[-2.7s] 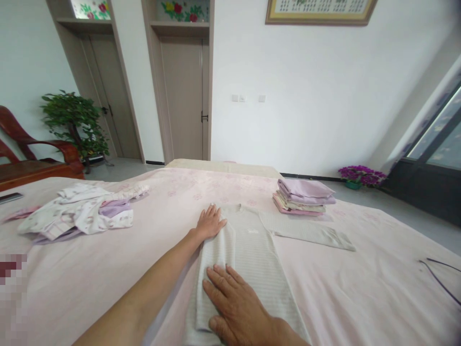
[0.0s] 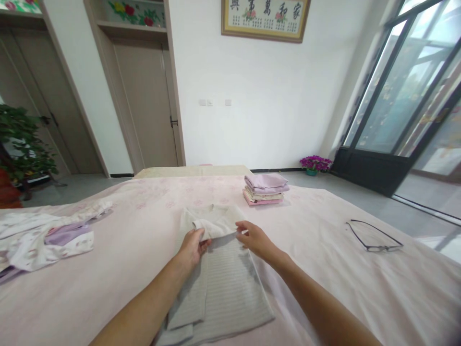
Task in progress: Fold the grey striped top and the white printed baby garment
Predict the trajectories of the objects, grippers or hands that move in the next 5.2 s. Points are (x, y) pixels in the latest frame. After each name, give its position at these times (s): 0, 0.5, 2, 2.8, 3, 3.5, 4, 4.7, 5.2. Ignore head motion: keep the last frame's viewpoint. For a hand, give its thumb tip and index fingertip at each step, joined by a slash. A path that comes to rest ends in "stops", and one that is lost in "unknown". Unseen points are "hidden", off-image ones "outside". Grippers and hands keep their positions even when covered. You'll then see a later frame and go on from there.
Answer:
grey striped top: (218, 266) (214, 266) (203, 263) (207, 247) (206, 255) (202, 270) stops
left hand: (208, 228)/(207, 225) (197, 202)/(196, 200) (177, 176)/(176, 177) (220, 273)/(231, 273) (216, 295)/(227, 291) (183, 240)/(186, 239) (164, 212)/(162, 211) (197, 201)/(198, 199) (200, 219)/(204, 216)
right hand: (238, 239)/(234, 227) (249, 282)/(245, 255) (224, 225)/(225, 210) (224, 219)/(219, 211) (224, 215)/(218, 212) (231, 224)/(228, 215) (226, 226)/(221, 219) (221, 239)/(219, 238) (240, 319)/(221, 300)

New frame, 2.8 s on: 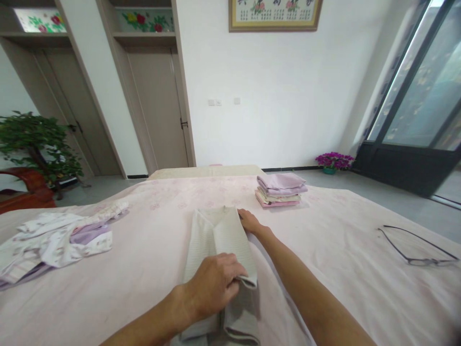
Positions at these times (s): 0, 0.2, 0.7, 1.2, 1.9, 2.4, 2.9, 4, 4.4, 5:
grey striped top: (220, 252) (219, 259) (215, 276) (214, 275) (214, 276) (213, 277) (216, 278) (219, 262) (221, 271) (216, 276)
left hand: (235, 283)/(247, 285) (231, 307)/(243, 304) (195, 245)/(198, 244) (176, 216)/(174, 215) (209, 205)/(210, 203) (212, 224)/(217, 221) (209, 237)/(214, 234) (221, 300)/(232, 304) (205, 278)/(211, 276) (174, 256)/(175, 251)
right hand: (236, 222)/(231, 214) (237, 218)/(230, 214) (244, 228)/(241, 219) (239, 230)/(234, 222) (235, 244)/(233, 243) (260, 338)/(237, 313) (251, 326)/(242, 319) (232, 216)/(233, 205) (233, 216)/(233, 206) (238, 290)/(231, 279)

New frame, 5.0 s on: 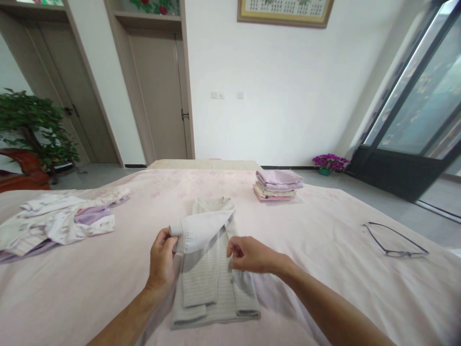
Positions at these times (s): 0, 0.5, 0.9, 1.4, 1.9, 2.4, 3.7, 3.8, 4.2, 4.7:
left hand: (179, 236)/(179, 232) (181, 238)/(180, 236) (196, 261)/(203, 260) (216, 286)/(227, 289) (220, 287)/(235, 288) (227, 286)/(241, 285) (209, 251)/(209, 251) (210, 254)/(209, 252) (209, 256)/(211, 253) (209, 257)/(209, 256)
right hand: (236, 268)/(229, 259) (235, 220)/(234, 221) (224, 198)/(225, 199) (231, 209)/(229, 203) (232, 206)/(229, 199) (231, 205)/(229, 200) (241, 246)/(237, 229) (240, 252)/(236, 232) (237, 266)/(232, 240) (233, 318)/(223, 273)

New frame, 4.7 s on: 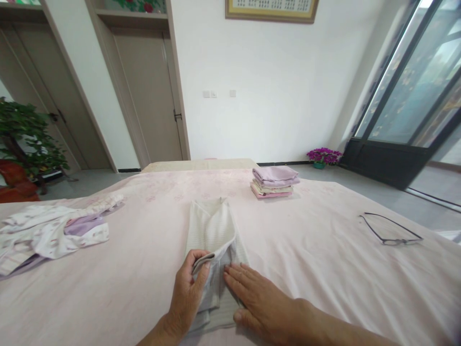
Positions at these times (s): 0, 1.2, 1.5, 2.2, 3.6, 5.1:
left hand: (209, 261)/(209, 260) (236, 313)/(249, 311) (224, 299)/(242, 296) (244, 310)/(249, 304) (214, 245)/(217, 230) (212, 312)/(208, 299)
right hand: (237, 323)/(224, 276) (218, 214)/(221, 204) (219, 219)/(220, 209) (222, 217)/(223, 207) (218, 246)/(218, 227) (232, 302)/(225, 298)

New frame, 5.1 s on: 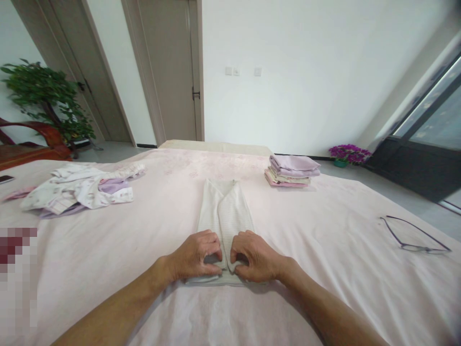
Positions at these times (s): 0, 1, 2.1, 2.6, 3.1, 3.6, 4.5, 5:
grey striped top: (226, 229) (228, 231) (225, 233) (225, 234) (227, 216) (225, 214) (226, 210) (225, 203)
left hand: (222, 271)/(219, 261) (223, 264)/(220, 266) (186, 251)/(199, 250) (192, 254)/(202, 250) (196, 228)/(194, 239) (202, 216)/(195, 227) (197, 224)/(205, 218) (203, 219)/(203, 216)
right hand: (241, 267)/(235, 263) (223, 203)/(222, 203) (265, 251)/(250, 248) (262, 254)/(248, 248) (257, 229)/(257, 237) (251, 215)/(253, 223) (260, 232)/(248, 216) (249, 216)/(244, 212)

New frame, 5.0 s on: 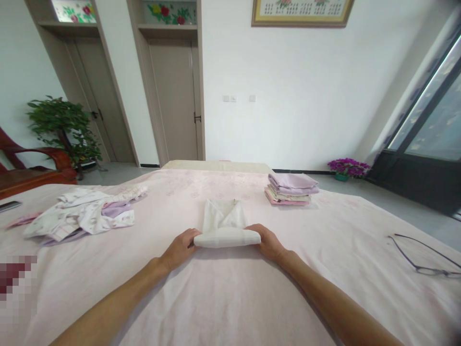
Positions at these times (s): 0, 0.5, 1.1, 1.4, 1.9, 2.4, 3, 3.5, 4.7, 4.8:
grey striped top: (225, 226) (223, 223) (225, 222) (227, 203) (226, 235) (224, 235) (224, 236) (226, 236) (229, 249) (234, 251)
left hand: (203, 244)/(204, 240) (203, 215)/(201, 225) (210, 212)/(206, 212) (203, 210)/(204, 203) (188, 245)/(203, 243) (206, 247)/(212, 246) (216, 238)/(215, 221) (204, 243)/(198, 242) (262, 277)/(273, 270) (270, 285)/(278, 266)
right hand: (251, 239)/(245, 235) (246, 216)/(246, 225) (240, 213)/(243, 211) (250, 214)/(248, 208) (265, 245)/(252, 242) (252, 243)/(242, 243) (234, 235)/(235, 220) (248, 236)/(254, 223) (260, 216)/(247, 226) (264, 217)/(253, 224)

